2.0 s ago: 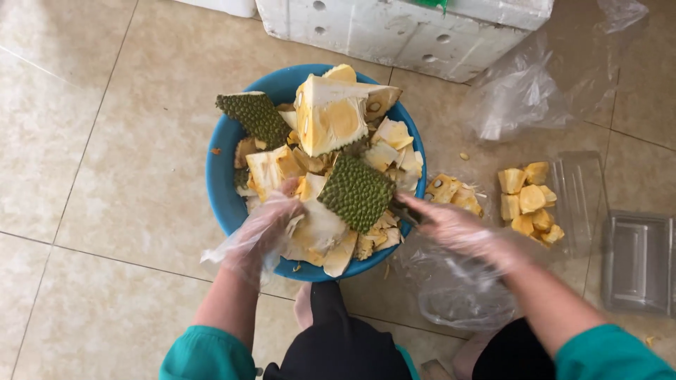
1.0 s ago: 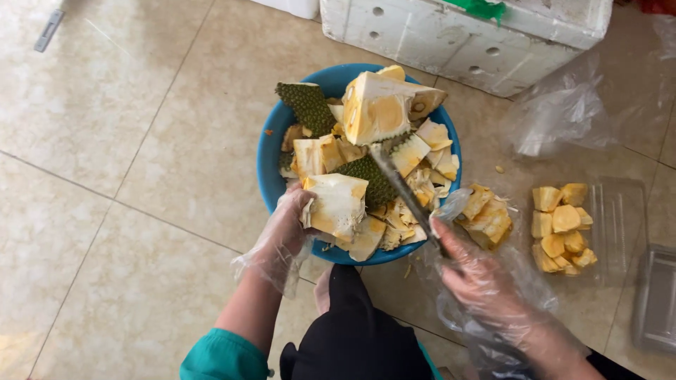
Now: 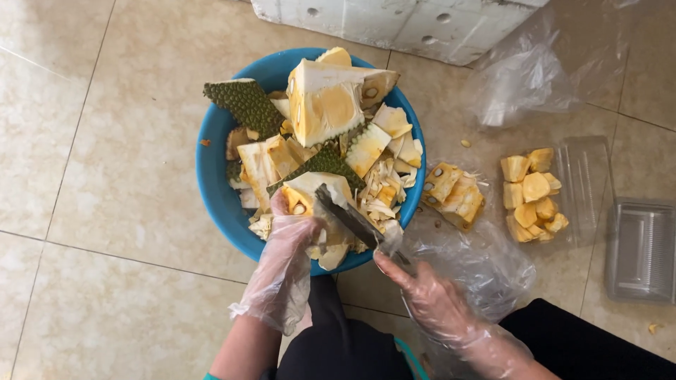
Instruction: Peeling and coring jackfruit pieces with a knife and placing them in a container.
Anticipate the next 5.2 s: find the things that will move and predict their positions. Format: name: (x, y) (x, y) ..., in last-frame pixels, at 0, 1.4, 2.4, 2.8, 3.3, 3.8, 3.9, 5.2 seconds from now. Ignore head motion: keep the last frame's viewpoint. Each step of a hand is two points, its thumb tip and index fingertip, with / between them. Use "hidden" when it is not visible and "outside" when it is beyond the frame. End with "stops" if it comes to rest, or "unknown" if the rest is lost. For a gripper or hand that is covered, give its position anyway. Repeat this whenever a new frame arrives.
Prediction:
large knife with wooden handle: (354, 223) (376, 188) (340, 220) (346, 209) (336, 223) (335, 215) (337, 213) (388, 213)
small peeled jackfruit chunk: (319, 205) (313, 205) (321, 204) (325, 208) (336, 202) (342, 194) (343, 194) (323, 210)
left hand: (291, 201)/(292, 192) (318, 209)/(289, 183) (288, 192)/(322, 190) (332, 241)/(307, 189) (351, 235)/(332, 203) (364, 216)/(347, 202) (369, 220)/(348, 199) (313, 242)/(293, 195)
right hand: (408, 269)/(373, 256) (437, 237)/(412, 224) (394, 252)/(350, 245) (407, 270)/(379, 248) (419, 286)/(372, 265) (400, 263)/(356, 251) (412, 266)/(360, 250) (419, 271)/(408, 224)

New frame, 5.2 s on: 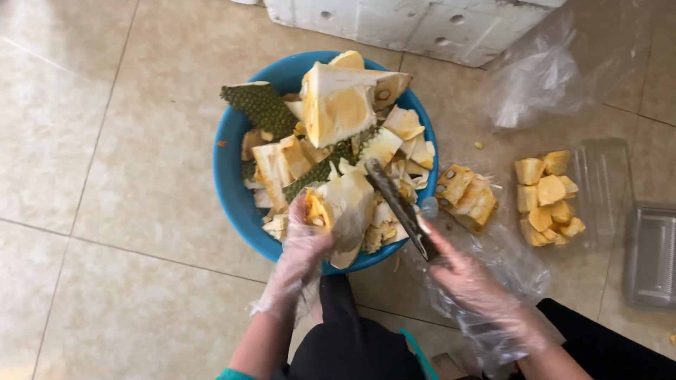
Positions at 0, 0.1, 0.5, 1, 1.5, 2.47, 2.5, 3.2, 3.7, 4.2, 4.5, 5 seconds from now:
large knife with wooden handle: (404, 213) (406, 215) (396, 227) (395, 228) (385, 229) (438, 153) (437, 154) (421, 176) (420, 174) (409, 163) (417, 161) (382, 150)
small peeled jackfruit chunk: (340, 208) (327, 215) (274, 218) (233, 143) (266, 170) stops
large jackfruit wedge: (343, 103) (343, 103) (343, 103) (343, 103) (343, 103) (343, 103) (343, 103) (362, 135) (351, 168) (364, 193) (387, 211) (390, 215)
left hand: (329, 239)/(310, 193) (313, 238)/(300, 193) (253, 241)/(251, 210) (237, 189)/(254, 156) (312, 269)/(282, 234) (293, 31)/(294, 53) (299, 35)/(295, 56) (351, 156)/(342, 138) (333, 200)/(320, 150) (380, 192)/(344, 154) (395, 204)/(358, 153) (400, 219)/(377, 168)
right hand: (435, 272)/(424, 224) (434, 277)/(430, 231) (428, 288)/(417, 239) (431, 290)/(416, 243) (420, 290)/(408, 242) (445, 216)/(458, 172) (445, 213)/(457, 173) (431, 226)/(442, 185) (437, 240)/(436, 180) (454, 235)/(429, 166) (479, 243)/(470, 234) (441, 224)/(398, 165)

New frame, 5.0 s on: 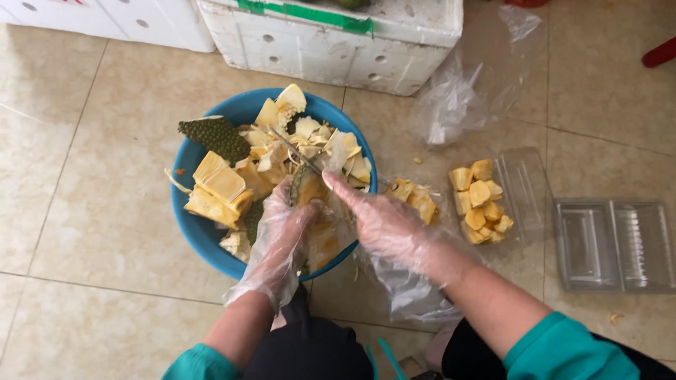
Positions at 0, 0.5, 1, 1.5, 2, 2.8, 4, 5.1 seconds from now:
large knife with wooden handle: (308, 163) (314, 186) (326, 216) (317, 225) (314, 212) (322, 211) (320, 206) (316, 201)
large jackfruit wedge: (320, 216) (303, 217) (268, 197) (278, 200) (282, 198) (293, 198) stops
left hand: (318, 213)/(304, 177) (287, 210)/(271, 178) (217, 185)/(248, 172) (240, 181)/(241, 178) (236, 185)/(256, 179) (263, 180)/(253, 170) (289, 196)/(273, 177) (280, 172)/(254, 172)
right hand: (364, 220)/(324, 175) (358, 238)/(350, 214) (368, 278)/(372, 281) (366, 282)/(348, 236) (362, 282)/(338, 235) (364, 279)/(343, 224) (363, 276)/(341, 223) (366, 271)/(338, 234)

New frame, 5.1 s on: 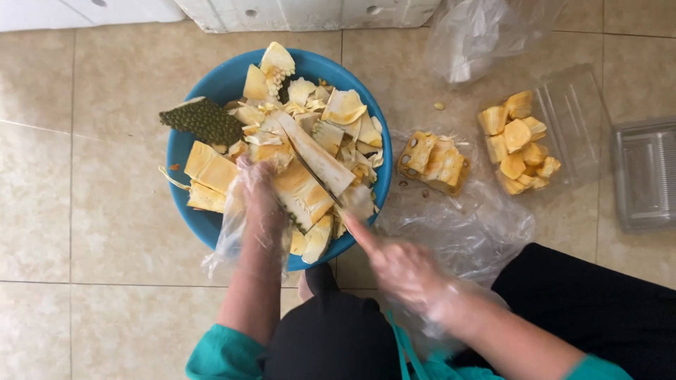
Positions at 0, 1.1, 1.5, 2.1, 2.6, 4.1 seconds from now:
large knife with wooden handle: (319, 180) (337, 187) (334, 191) (349, 188) (403, 196) (345, 185)
large jackfruit wedge: (300, 177) (296, 176) (293, 171) (302, 165) (268, 152) (279, 194)
left hand: (271, 155)/(247, 156) (274, 148)/(244, 133) (254, 159)/(236, 157) (269, 145)/(268, 136) (264, 167)/(222, 131) (255, 185)/(229, 160)
right hand: (386, 251)/(349, 216) (396, 243)/(362, 198) (402, 244)/(358, 220) (399, 231)/(359, 190) (424, 256)/(437, 196) (370, 236)/(360, 175)

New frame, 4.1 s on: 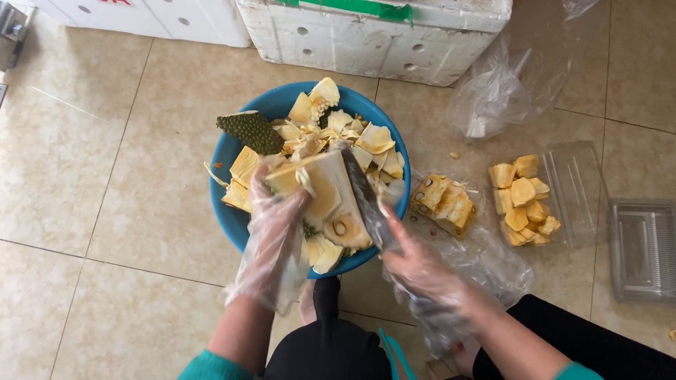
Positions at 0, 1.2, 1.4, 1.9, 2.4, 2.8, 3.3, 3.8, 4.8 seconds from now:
large knife with wooden handle: (370, 206) (342, 181) (332, 170) (354, 199) (364, 225) (364, 219) (374, 233) (386, 243) (390, 159)
large jackfruit wedge: (322, 197) (326, 187) (327, 184) (328, 184) (324, 181) (331, 190) (330, 186) (307, 202) (291, 203)
left hand: (309, 185)/(285, 163) (319, 171)/(294, 152) (318, 176)/(297, 153) (319, 172)/(297, 152) (324, 164)/(295, 151) (332, 187)/(301, 163) (337, 183)/(297, 166) (302, 199)/(283, 183) (245, 225)/(269, 172)
right hand: (385, 256)/(385, 200) (374, 237)/(359, 192) (361, 232)/(347, 184) (392, 252)/(376, 206) (396, 287)/(388, 241) (401, 291)/(382, 248) (417, 305)/(391, 253) (416, 300)/(399, 246) (392, 223)/(404, 177)

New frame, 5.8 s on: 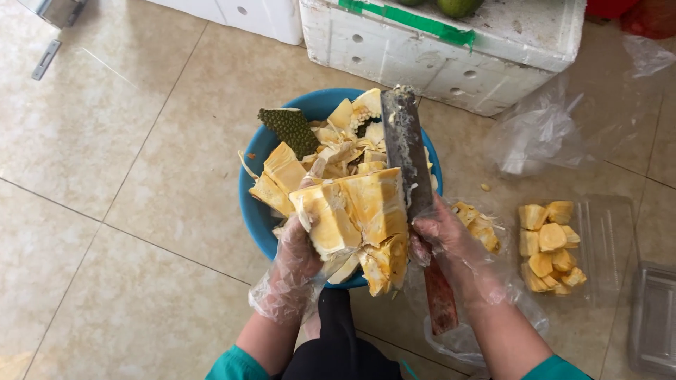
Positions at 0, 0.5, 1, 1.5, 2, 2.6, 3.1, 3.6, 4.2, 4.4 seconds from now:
large knife with wooden handle: (410, 169) (430, 153) (438, 184) (365, 184) (349, 176) (406, 245) (435, 253) (405, 183) (425, 156) (371, 139)
large jackfruit wedge: (354, 220) (375, 204) (362, 185) (352, 208) (340, 202) (335, 200) stops
pale jackfruit core strip: (372, 163) (372, 163) (372, 163) (372, 163) (372, 163) (372, 163) (372, 163) (378, 142) (376, 128) (333, 128)
left hand: (324, 198)/(334, 178) (358, 198)/(332, 160) (350, 183)/(373, 188) (349, 218)/(347, 201) (362, 232)/(334, 201) (322, 222)/(332, 169) (334, 221)/(329, 172) stops
right hand: (411, 228)/(413, 202) (415, 224)/(431, 191) (452, 258)/(457, 228) (398, 237)/(392, 206) (375, 243)/(370, 208) (431, 302)/(433, 269) (450, 293)/(446, 259) (449, 232)/(427, 194) (426, 188)/(435, 168) (382, 182)/(394, 170)

